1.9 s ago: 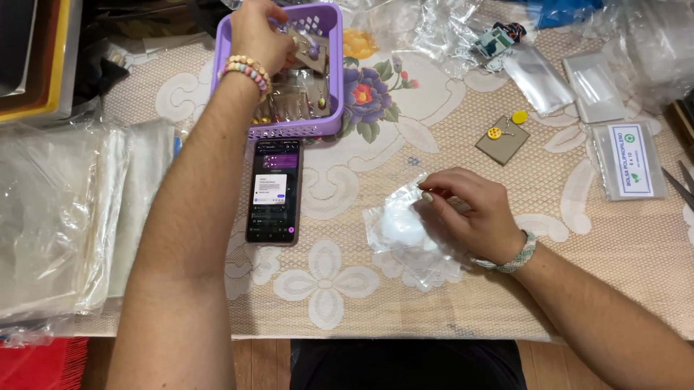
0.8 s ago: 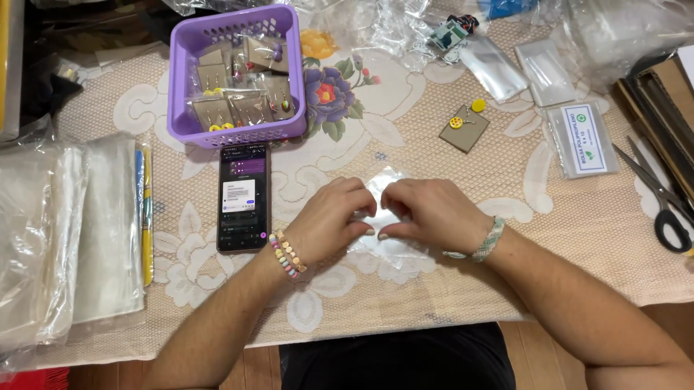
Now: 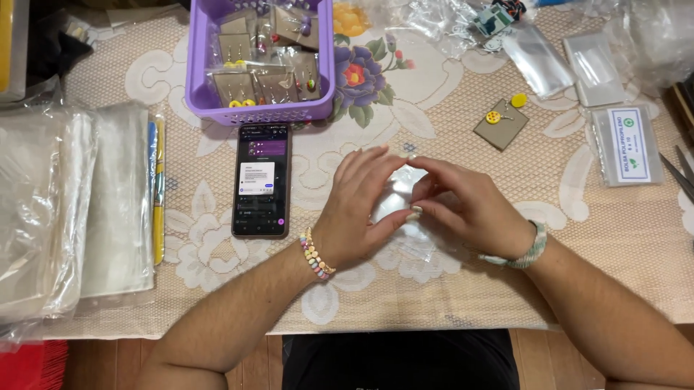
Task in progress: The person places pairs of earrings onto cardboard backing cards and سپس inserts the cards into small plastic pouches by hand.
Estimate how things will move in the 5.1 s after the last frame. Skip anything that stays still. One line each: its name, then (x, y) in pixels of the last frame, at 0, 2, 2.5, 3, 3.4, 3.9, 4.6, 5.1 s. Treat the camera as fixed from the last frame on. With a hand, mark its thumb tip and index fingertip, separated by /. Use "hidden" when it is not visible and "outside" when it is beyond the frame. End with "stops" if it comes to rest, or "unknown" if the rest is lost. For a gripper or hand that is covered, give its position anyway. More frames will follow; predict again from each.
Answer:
cardboard card with yellow earrings: (501, 125) (501, 125) (501, 125) (502, 120) (504, 113) (489, 116) (471, 132) (472, 141)
left hand: (416, 211)/(407, 159) (397, 191)/(402, 184) (399, 192)/(401, 186) (400, 194)/(401, 189) (399, 194)/(401, 189) (399, 181)/(396, 151) (471, 141)/(475, 121) (462, 147)/(465, 135)

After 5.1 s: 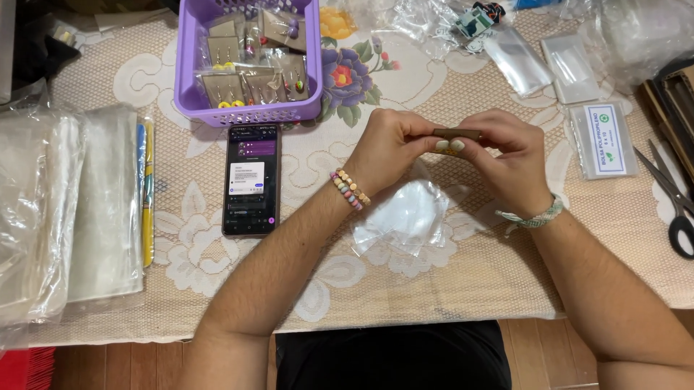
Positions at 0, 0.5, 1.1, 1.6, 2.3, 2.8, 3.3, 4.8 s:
cardboard card with yellow earrings: (457, 135) (455, 140) (450, 145) (454, 158) (422, 189) (453, 171) (469, 192) (449, 171)
small clear plastic pouch: hidden hidden hidden (398, 176) (403, 169) (406, 179) (438, 189) (424, 189)
left hand: (447, 142)/(450, 130) (443, 144)/(448, 135) (382, 201)/(386, 183) (382, 165)/(388, 161) (410, 158)/(413, 142) (405, 163)/(404, 155) (430, 189)/(429, 183) (434, 198)/(437, 180)
right hand: (452, 140)/(455, 129) (451, 145)/(454, 133) (450, 143)/(452, 135) (455, 152)/(456, 147) (423, 185)/(422, 173) (473, 173)/(475, 162) (496, 195)/(494, 183) (456, 167)/(470, 146)

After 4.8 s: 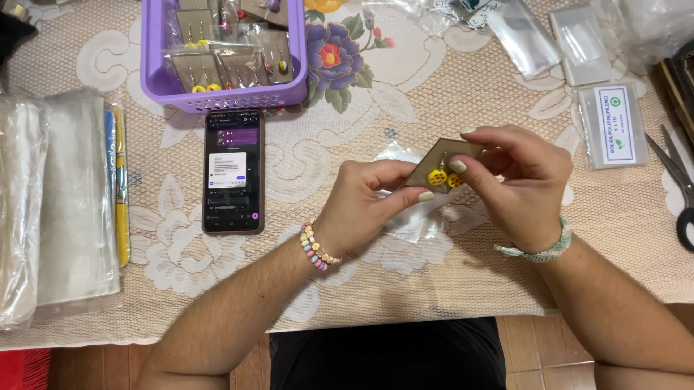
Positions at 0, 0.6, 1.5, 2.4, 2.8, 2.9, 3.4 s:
cardboard card with yellow earrings: (445, 166) (432, 163) (431, 160) (421, 163) stops
small clear plastic pouch: (418, 184) (404, 176) (402, 161) (395, 156) stops
left hand: (428, 194)/(432, 174) (423, 185)/(408, 141) (426, 182)/(418, 149) (429, 193)/(410, 174) (424, 184)/(408, 173) (420, 178)/(407, 173) (419, 177)/(411, 172)
right hand: (453, 159)/(469, 136) (439, 158)/(447, 136) (437, 156)/(438, 148) (431, 164)/(430, 158) stops

